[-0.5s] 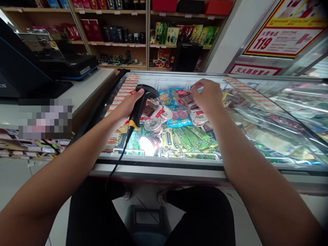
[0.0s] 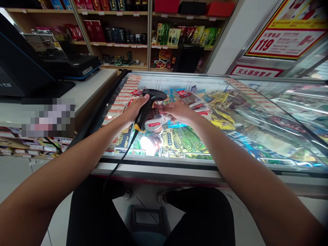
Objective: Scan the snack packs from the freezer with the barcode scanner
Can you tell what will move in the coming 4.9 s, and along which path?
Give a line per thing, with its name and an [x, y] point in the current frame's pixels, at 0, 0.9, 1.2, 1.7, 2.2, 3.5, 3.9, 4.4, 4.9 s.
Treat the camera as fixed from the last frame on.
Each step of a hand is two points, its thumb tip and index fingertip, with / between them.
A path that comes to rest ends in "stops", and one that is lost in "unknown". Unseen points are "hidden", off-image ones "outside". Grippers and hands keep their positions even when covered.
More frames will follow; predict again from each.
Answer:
clear snack pack with red label: [155, 113] [171, 91] [184, 87] [191, 96] [191, 96] hidden hidden hidden hidden
clear snack pack with red label: hidden hidden hidden hidden [159, 112] [178, 89] [180, 87] [187, 88] [183, 98]
right hand: [158, 110]/[164, 113] [179, 91]/[184, 92] [193, 84]/[195, 87] [167, 100]/[164, 98] [160, 105]/[159, 107] [184, 87]/[188, 90] [186, 85]/[190, 90] [196, 84]/[200, 85] [180, 93]/[179, 92]

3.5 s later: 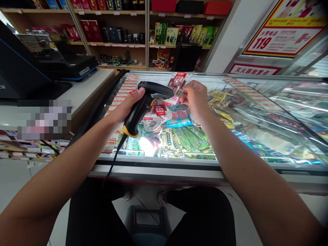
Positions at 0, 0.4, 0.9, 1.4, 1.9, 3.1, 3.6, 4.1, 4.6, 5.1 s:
black and yellow barcode scanner: [142, 104] [142, 104] [143, 103] [139, 102] [141, 105] [147, 121] [145, 111] [137, 104] [139, 105] [142, 105]
clear snack pack with red label: [175, 89] [178, 87] [185, 87] [180, 98] [180, 98] hidden hidden hidden hidden hidden
clear snack pack with red label: [159, 109] [159, 109] [159, 109] [159, 109] [159, 109] [180, 103] [186, 92] [183, 98] [183, 98] hidden
clear snack pack with red label: hidden hidden hidden hidden hidden hidden hidden [147, 111] [150, 112] [170, 92]
left hand: [143, 85]/[151, 101] [142, 86]/[150, 101] [144, 85]/[152, 102] [140, 85]/[145, 98] [140, 87]/[146, 101] [155, 118]/[145, 123] [152, 101]/[147, 113] [140, 92]/[140, 103] unknown
right hand: [182, 87]/[186, 90] [184, 85]/[188, 90] [194, 84]/[198, 85] [178, 93]/[177, 92] [159, 105]/[165, 104] [183, 88]/[186, 93] [195, 82]/[196, 86] [186, 86]/[184, 82] [152, 108]/[153, 111] [174, 83]/[175, 89]

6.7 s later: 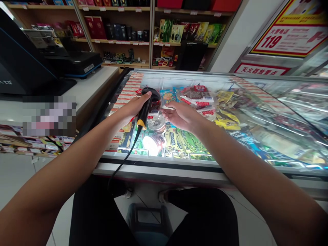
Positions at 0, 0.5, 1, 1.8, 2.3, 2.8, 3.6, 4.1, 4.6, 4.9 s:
black and yellow barcode scanner: [146, 105] [149, 104] [149, 99] [141, 92] [138, 101] [146, 104] [136, 89] [144, 107] [142, 114] [141, 107]
clear snack pack with red label: [155, 109] [161, 113] [180, 85] [205, 85] [204, 87] [203, 88] [203, 88] hidden hidden hidden
clear snack pack with red label: hidden hidden hidden hidden hidden [161, 116] [169, 100] [202, 91] stops
clear snack pack with red label: hidden hidden hidden hidden hidden hidden hidden hidden [149, 98] [153, 111]
left hand: [151, 92]/[153, 101] [154, 86]/[158, 99] [146, 77]/[162, 92] [137, 73]/[148, 90] [145, 85]/[148, 98] [150, 85]/[156, 101] [136, 67]/[148, 90] [148, 98]/[148, 103] [149, 107]/[148, 109] [147, 94]/[151, 112]
right hand: [162, 105]/[165, 103] [164, 105]/[164, 98] [183, 86]/[185, 75] [216, 80]/[214, 77] [184, 91]/[180, 98] [163, 106]/[164, 107] [174, 92]/[174, 91] [210, 84]/[218, 80] [178, 102]/[175, 108] [164, 110]/[163, 100]

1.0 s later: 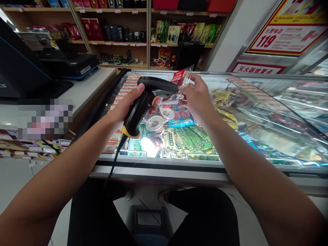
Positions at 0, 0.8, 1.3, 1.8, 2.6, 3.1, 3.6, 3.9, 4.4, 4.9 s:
black and yellow barcode scanner: [145, 100] [136, 93] [135, 102] [143, 105] [132, 90] [141, 108] [139, 115] [137, 108] [128, 88] [133, 91]
clear snack pack with red label: [176, 85] [201, 85] [200, 86] [199, 88] [199, 88] hidden hidden hidden hidden hidden
clear snack pack with red label: hidden hidden hidden [158, 116] [166, 100] [199, 91] stops
clear snack pack with red label: hidden hidden hidden hidden hidden hidden [146, 99] [150, 112] [149, 112] [162, 81]
left hand: [140, 78]/[158, 93] [132, 74]/[144, 91] [141, 86]/[145, 99] [145, 85]/[153, 101] [130, 68]/[143, 91] [144, 99]/[145, 104] [145, 108]/[145, 110] [143, 95]/[147, 113] [125, 66]/[140, 92] [132, 70]/[144, 96]
right hand: [179, 86]/[181, 76] [212, 79]/[209, 77] [179, 91]/[176, 98] [160, 107]/[160, 108] [170, 92]/[171, 92] [206, 84]/[214, 80] [174, 103]/[171, 108] [161, 110]/[159, 101] [153, 115]/[157, 109] [169, 91]/[170, 92]

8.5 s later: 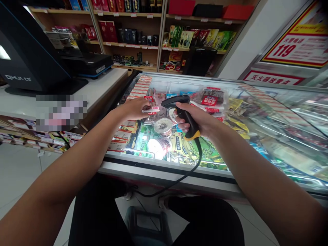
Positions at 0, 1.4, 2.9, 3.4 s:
black and yellow barcode scanner: [183, 114] [184, 118] [192, 110] [189, 114]
clear snack pack with red label: [150, 104] [132, 102] hidden hidden
clear snack pack with red label: hidden hidden [152, 119] [126, 106]
left hand: [149, 114]/[149, 108] [166, 125]/[164, 110] [143, 105]/[152, 101] [156, 112]/[155, 108]
right hand: [174, 104]/[177, 113] [169, 119]/[176, 124] [178, 102]/[180, 112] [173, 108]/[181, 118]

